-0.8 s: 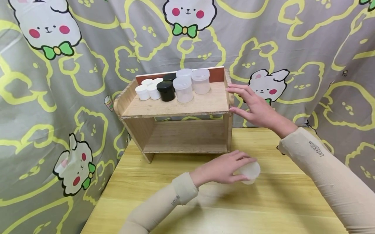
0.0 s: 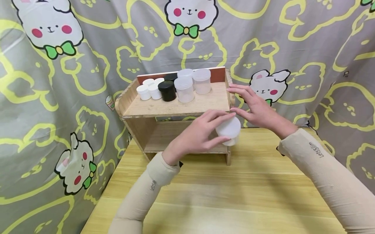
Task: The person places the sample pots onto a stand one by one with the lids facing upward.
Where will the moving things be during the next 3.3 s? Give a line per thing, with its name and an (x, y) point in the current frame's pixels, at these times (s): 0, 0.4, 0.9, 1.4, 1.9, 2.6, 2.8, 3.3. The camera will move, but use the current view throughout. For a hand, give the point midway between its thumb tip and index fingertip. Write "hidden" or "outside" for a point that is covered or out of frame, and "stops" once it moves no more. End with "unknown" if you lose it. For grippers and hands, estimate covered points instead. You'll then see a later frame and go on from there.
translucent plastic sample pot: (229, 129) (216, 105) (204, 86) (202, 86) (202, 88) stops
left hand: (234, 127) (220, 101) (209, 81) (206, 78) (205, 79) stops

